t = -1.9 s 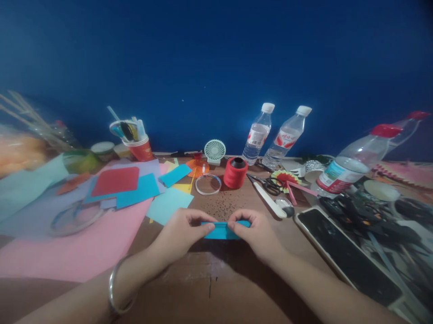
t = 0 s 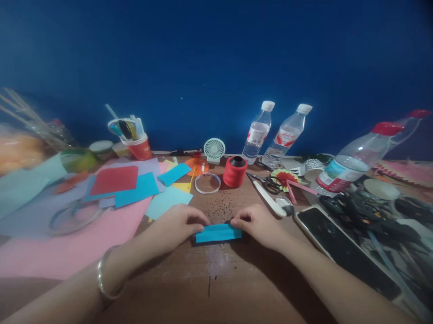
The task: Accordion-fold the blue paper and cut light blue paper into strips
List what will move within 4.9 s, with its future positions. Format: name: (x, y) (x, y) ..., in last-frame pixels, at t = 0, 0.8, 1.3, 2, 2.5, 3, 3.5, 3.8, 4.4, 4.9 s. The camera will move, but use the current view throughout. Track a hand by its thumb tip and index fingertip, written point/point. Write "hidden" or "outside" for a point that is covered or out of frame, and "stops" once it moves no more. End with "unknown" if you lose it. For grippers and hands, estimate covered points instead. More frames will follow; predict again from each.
blue pleated paper square: (219, 233) (218, 231) (218, 233) (218, 233) (215, 233) (214, 236) (215, 236) (215, 236) (217, 232) (222, 224)
left hand: (202, 227)/(209, 231) (201, 228)/(205, 234) (199, 238)/(208, 237) (196, 232)/(204, 237) (200, 234)/(204, 238) (207, 233)/(207, 239) (201, 232)/(204, 238) (201, 236)/(206, 240) (210, 227)/(215, 227) (213, 223)/(216, 224)
right hand: (230, 221)/(234, 230) (230, 226)/(228, 229) (233, 230)/(228, 234) (226, 230)/(223, 232) (226, 232)/(221, 234) (225, 233)/(221, 237) (225, 235)/(221, 237) (226, 235)/(221, 236) (224, 227)/(223, 214) (219, 223)/(219, 225)

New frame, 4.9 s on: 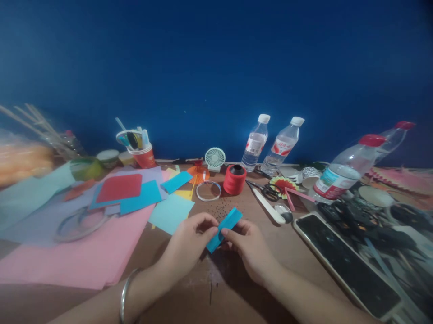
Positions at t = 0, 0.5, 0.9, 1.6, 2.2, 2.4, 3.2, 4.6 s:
blue pleated paper square: (223, 230) (224, 232) (223, 233) (223, 238) (225, 239) (226, 238) (220, 234) (217, 239)
left hand: (215, 229)/(218, 230) (218, 233)/(226, 234) (220, 234)/(225, 237) (219, 238)/(228, 237) (220, 242)/(229, 238) (221, 245)/(229, 239) (217, 234)/(218, 236) (201, 233)/(211, 238)
right hand: (220, 229)/(220, 231) (221, 231)/(219, 231) (219, 233)/(222, 231) (227, 222)/(226, 224) (225, 224)/(226, 229) (227, 221)/(228, 226) (233, 217)/(231, 221) (234, 234)/(225, 233)

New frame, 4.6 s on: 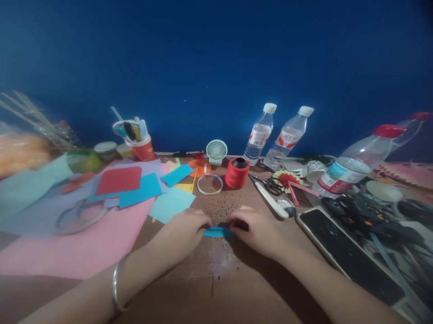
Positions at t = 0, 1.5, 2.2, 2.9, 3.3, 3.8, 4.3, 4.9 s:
left hand: (202, 227)/(212, 232) (208, 234)/(208, 237) (209, 235)/(213, 240) (205, 230)/(213, 237) (210, 246)/(213, 233) (194, 239)/(204, 244) (204, 230)/(209, 238) (206, 226)/(212, 230)
right hand: (235, 228)/(226, 227) (228, 236)/(227, 238) (224, 238)/(220, 238) (229, 231)/(224, 234) (238, 234)/(230, 239) (230, 238)/(227, 239) (236, 231)/(232, 234) (234, 223)/(230, 226)

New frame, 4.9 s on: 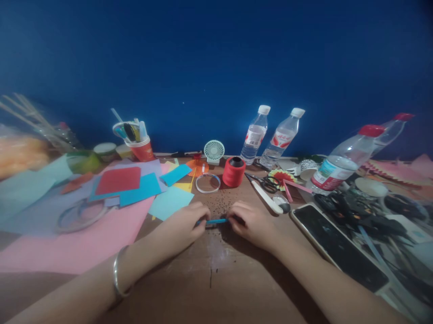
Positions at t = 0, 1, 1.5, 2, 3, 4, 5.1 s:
blue pleated paper square: (216, 221) (216, 219) (219, 216) (224, 212) (227, 213) (214, 223) (216, 227)
left hand: (204, 222)/(210, 226) (202, 222)/(213, 217) (217, 222)/(218, 217) unknown
right hand: (231, 219)/(227, 222) (229, 216)/(232, 224) (224, 210)/(223, 207) (215, 216)/(216, 218) (235, 204)/(240, 212) (237, 231)/(223, 228) (220, 222)/(223, 228)

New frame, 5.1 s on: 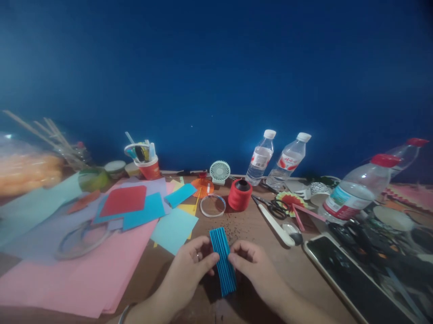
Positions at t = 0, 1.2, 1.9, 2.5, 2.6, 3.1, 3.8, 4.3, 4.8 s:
blue pleated paper square: (223, 261) (224, 247) (224, 245) (216, 255) (216, 255) (221, 248) (229, 266) (226, 269) (228, 245)
left hand: (220, 255)/(220, 254) (211, 237)/(213, 237) (210, 237)/(205, 238) (206, 231)/(211, 231) (211, 234)/(214, 232) (207, 229)/(208, 232) (218, 289)/(233, 257) (211, 287)/(229, 253) (193, 257)/(190, 231)
right hand: (227, 255)/(231, 262) (239, 238)/(246, 251) (240, 238)/(247, 252) (230, 249)/(237, 261) (230, 249)/(237, 261) (238, 241)/(246, 254) (246, 257)/(249, 267) (231, 285)/(224, 239) (242, 244)/(235, 220)

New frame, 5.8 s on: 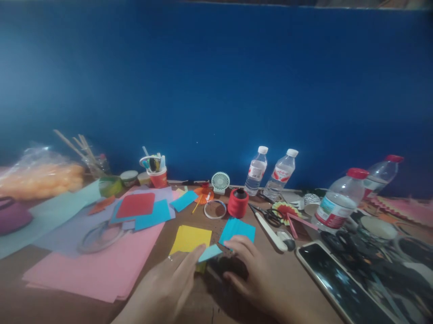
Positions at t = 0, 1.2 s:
light blue paper square: (210, 253) (227, 282)
left hand: (188, 271)/(204, 251) (210, 287)/(215, 265)
right hand: (232, 270)/(225, 247) (231, 271)/(228, 261)

